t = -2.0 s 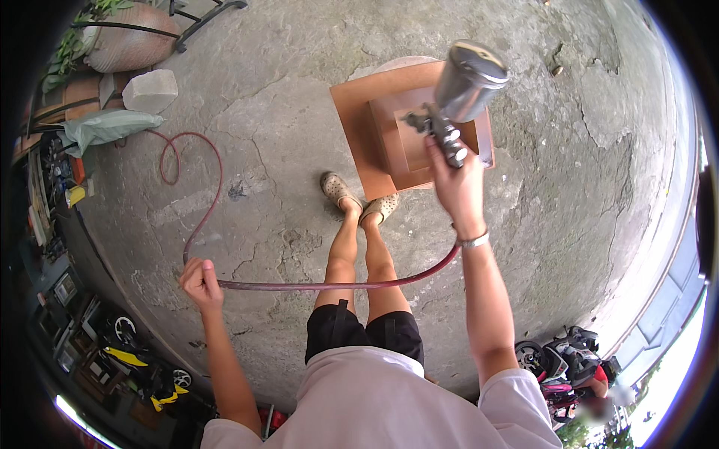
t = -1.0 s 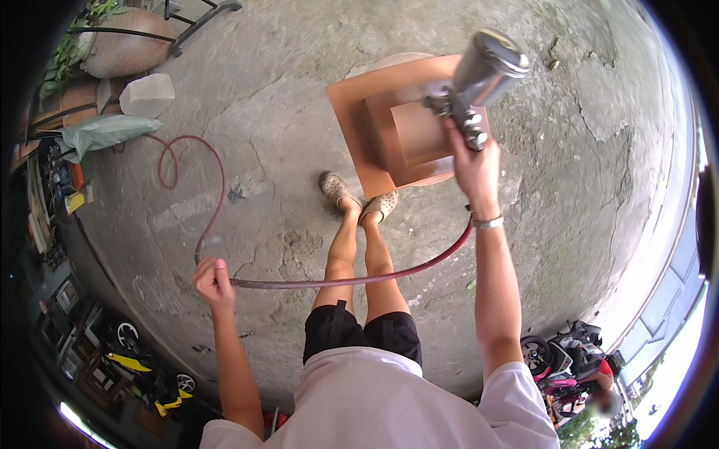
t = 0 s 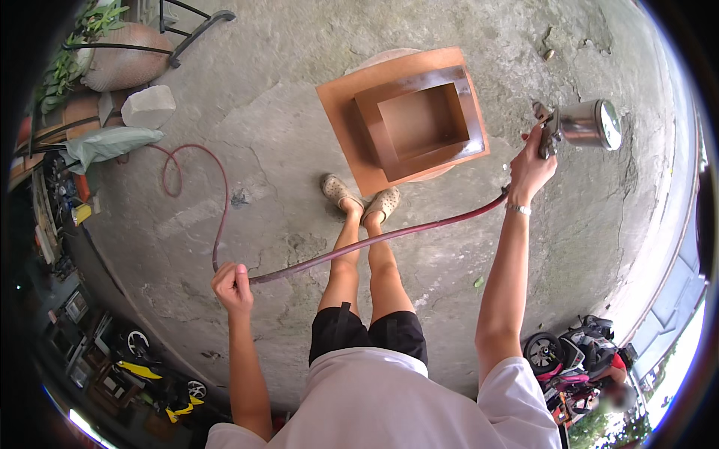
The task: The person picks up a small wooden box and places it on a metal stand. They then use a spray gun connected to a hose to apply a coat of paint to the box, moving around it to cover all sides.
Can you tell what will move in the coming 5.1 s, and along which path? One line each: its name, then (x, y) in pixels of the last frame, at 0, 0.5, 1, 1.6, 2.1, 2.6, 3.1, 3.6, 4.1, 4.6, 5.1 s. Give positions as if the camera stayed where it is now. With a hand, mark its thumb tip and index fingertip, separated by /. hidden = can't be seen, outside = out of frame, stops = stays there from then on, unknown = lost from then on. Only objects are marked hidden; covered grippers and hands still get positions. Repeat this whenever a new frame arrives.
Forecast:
silver spray gun with paint cup: (568, 126) (424, 165) (584, 150) (637, 95) (607, 81) (596, 11) (598, 31) (589, 125) (591, 126) (589, 39) outside
red air hose: (285, 272) (259, 299) (346, 311) (490, 323) (459, 297) (493, 270) (546, 232) (535, 233) (532, 221) (545, 225) (517, 238)
left hand: (239, 264)/(238, 281) (223, 273)/(222, 286) (320, 276)/(317, 286) (461, 295)/(461, 304) (507, 267)/(488, 273) (545, 243)/(522, 249) (527, 226)/(514, 229) (617, 178)/(620, 165) (616, 192)/(604, 177) (511, 223)/(509, 228) (479, 237)/(481, 252)
right hand: (534, 127)/(524, 135) (397, 212)/(398, 214) (549, 201)/(536, 188) (623, 134)/(610, 132) (615, 109)/(600, 98) (598, 46)/(584, 46) (599, 71)/(591, 78) (586, 179)/(582, 172) (583, 178)/(580, 172) (584, 74)/(574, 78) (541, 37)/(538, 33)

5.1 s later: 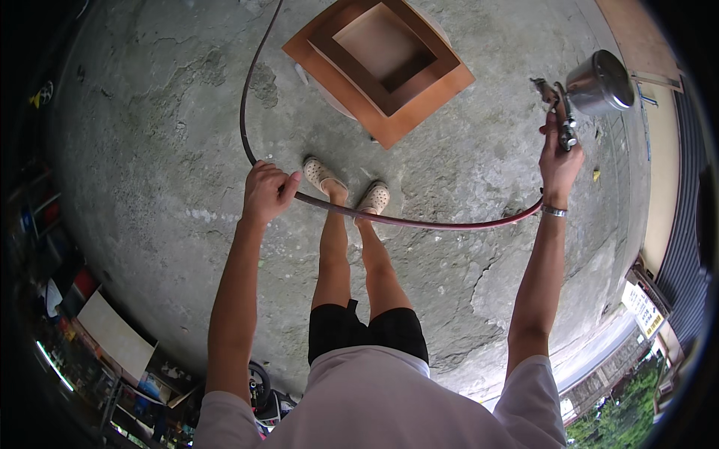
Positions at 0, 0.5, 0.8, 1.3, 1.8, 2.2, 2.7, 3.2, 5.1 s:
silver spray gun with paint cup: (579, 97) (459, 164) (476, 119) (567, 77) (470, 109) (476, 72) (571, 43) (545, 15) (370, 12)
red air hose: (321, 204) (277, 234) (288, 236) (302, 206) (272, 227) (269, 221) (259, 195) (216, 175) (166, 201)
left hand: (297, 174)/(282, 190) (257, 188)/(244, 205) (263, 192)/(249, 209) (276, 183)/(260, 200) (253, 185)/(239, 202) (249, 183)/(234, 200) (242, 170)/(228, 189) (203, 154)/(189, 176) (164, 166)/(157, 184)
right hand: (547, 115)/(547, 123) (431, 207)/(439, 210) (454, 162)/(459, 173) (528, 90)/(533, 92) (445, 156)/(452, 164) (456, 112)/(463, 118) (541, 53)/(534, 68) (507, 24)/(503, 40) (347, 65)/(358, 70)

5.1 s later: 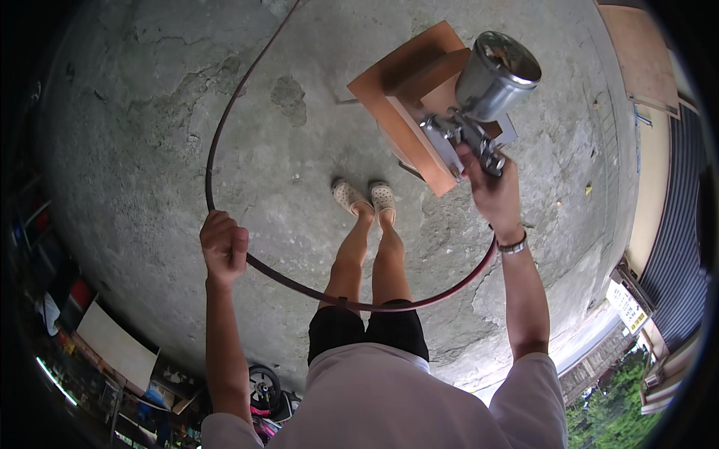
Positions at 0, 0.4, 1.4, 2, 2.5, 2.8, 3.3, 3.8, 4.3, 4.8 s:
silver spray gun with paint cup: (481, 103) (573, 49) (518, 114) (594, 194) (519, 350) (400, 368) (293, 358) (324, 323) (406, 314) (341, 263)
red air hose: (274, 276) (298, 245) (303, 249) (303, 201) (256, 41) (222, 73) (127, 166) (152, 146) (206, 162) (172, 167)
left hand: (244, 226)/(234, 243) (264, 216)/(248, 237) (263, 209)/(246, 230) (266, 201)/(229, 189) (239, 48)/(222, 33) (227, 58)/(222, 41) (151, 123)/(139, 115) (158, 102)/(147, 94) (193, 108)/(173, 102) (167, 138)/(151, 132)
right hand: (459, 156)/(459, 155) (542, 63)/(539, 83) (494, 143)/(495, 145) (564, 200)/(555, 200) (494, 302)/(483, 291) (364, 323)/(362, 311) (254, 331)/(255, 325) (302, 301)/(292, 292) (390, 292)/(381, 286) (316, 246)/(314, 245)

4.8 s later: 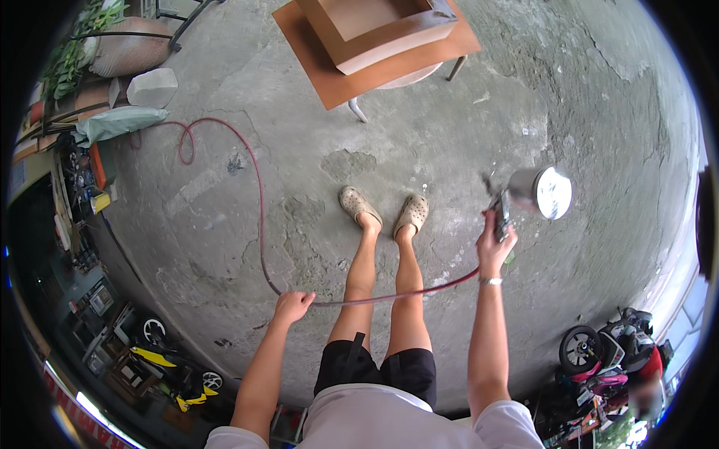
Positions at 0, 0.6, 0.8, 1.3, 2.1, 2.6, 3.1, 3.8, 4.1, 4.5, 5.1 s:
silver spray gun with paint cup: (521, 195) (538, 209) (550, 191) (556, 125) (555, 93) (623, 90) (428, 109) (581, 12) outside outside outside
red air hose: (335, 303) (300, 285) (300, 281) (326, 242) (317, 237) (298, 223) (243, 260) (271, 227) (266, 209) (236, 246) (269, 232)
left hand: (315, 293)/(303, 302) (287, 267)/(280, 283) (287, 268)/(279, 285) (309, 243)/(300, 263) (304, 241)/(297, 261) (287, 226)/(276, 252) (239, 241)/(225, 260) (266, 231)/(258, 256) (263, 224)/(256, 250) (240, 243)/(231, 266) (277, 255)/(263, 269)
right hand: (490, 211)/(489, 213) (493, 224)/(491, 216) (506, 204)/(505, 194) (515, 142)/(509, 145) (519, 113)/(512, 117) (585, 97)/(578, 104) (382, 155)/(396, 158) (546, 22)/(543, 50) outside/(509, 7) (296, 35)/(312, 39) outside/(520, 14)

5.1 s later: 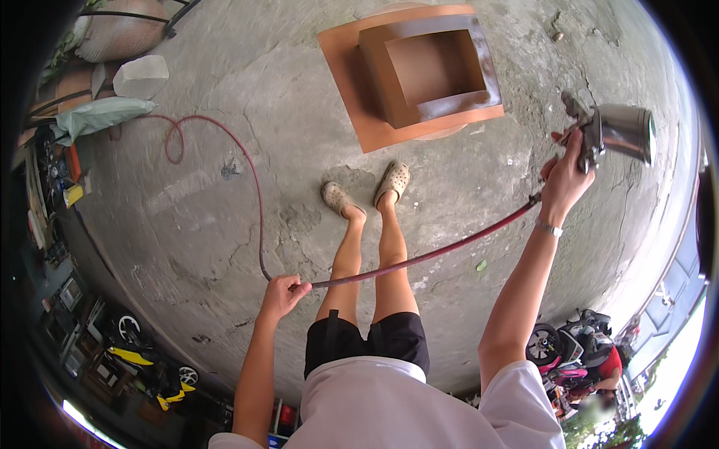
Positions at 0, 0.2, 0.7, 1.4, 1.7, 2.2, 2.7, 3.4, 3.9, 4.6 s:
silver spray gun with paint cup: (604, 131) (576, 198) (522, 241) (582, 234) (566, 228) (554, 239) (568, 212) (566, 172) (559, 183) (418, 193)
red air hose: (335, 282) (328, 290) (350, 306) (435, 279) (428, 280) (385, 301) (374, 265) (370, 220) (358, 240) (334, 280)
left hand: (309, 283)/(291, 293) (302, 295)/(277, 295) (311, 305)/(285, 304) (392, 287)/(367, 284) (387, 284)/(374, 282) (351, 295)/(333, 295) (329, 250)/(320, 258) (328, 212)/(324, 214) (309, 236)/(309, 235) (280, 279)/(284, 273)
right hand: (576, 131)/(560, 131) (547, 202)/(534, 197) (487, 254)/(489, 253) (556, 244)/(553, 240) (538, 244)/(541, 241) (520, 253)/(517, 247) (542, 217)/(540, 208) (545, 169)/(537, 166) (536, 175)/(527, 171) (398, 219)/(402, 214)

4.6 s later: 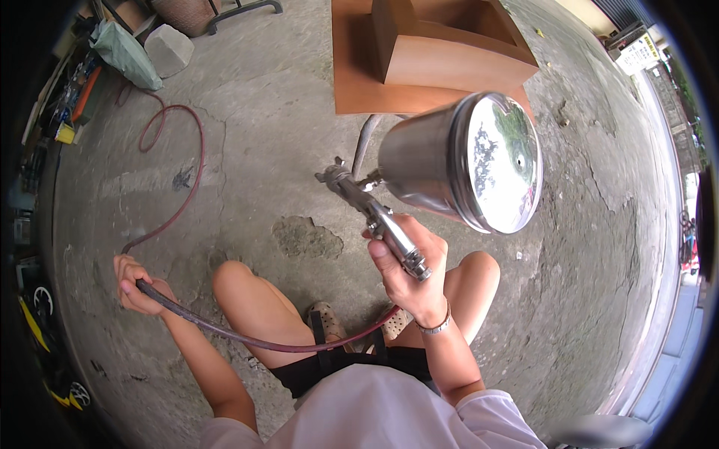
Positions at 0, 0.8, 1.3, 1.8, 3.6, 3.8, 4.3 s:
silver spray gun with paint cup: (422, 180) (608, 174) (543, 170) (452, 152) (467, 143) (488, 131) (602, 163)
red air hose: (202, 322) (266, 274) (236, 300) (208, 327) (206, 332) (210, 322) (255, 296)
left hand: (127, 275)/(145, 282) (184, 248)/(193, 261) (151, 260)/(166, 271) (127, 283)/(148, 286) (127, 278)/(149, 283) (133, 272)/(154, 277) (172, 260)/(183, 271)
right hand: (373, 234)/(382, 229) (578, 171)/(568, 176) (494, 189)/(490, 190) (387, 220)/(395, 209) (395, 215)/(406, 205) (414, 197)/(426, 198) (565, 167)/(556, 169)

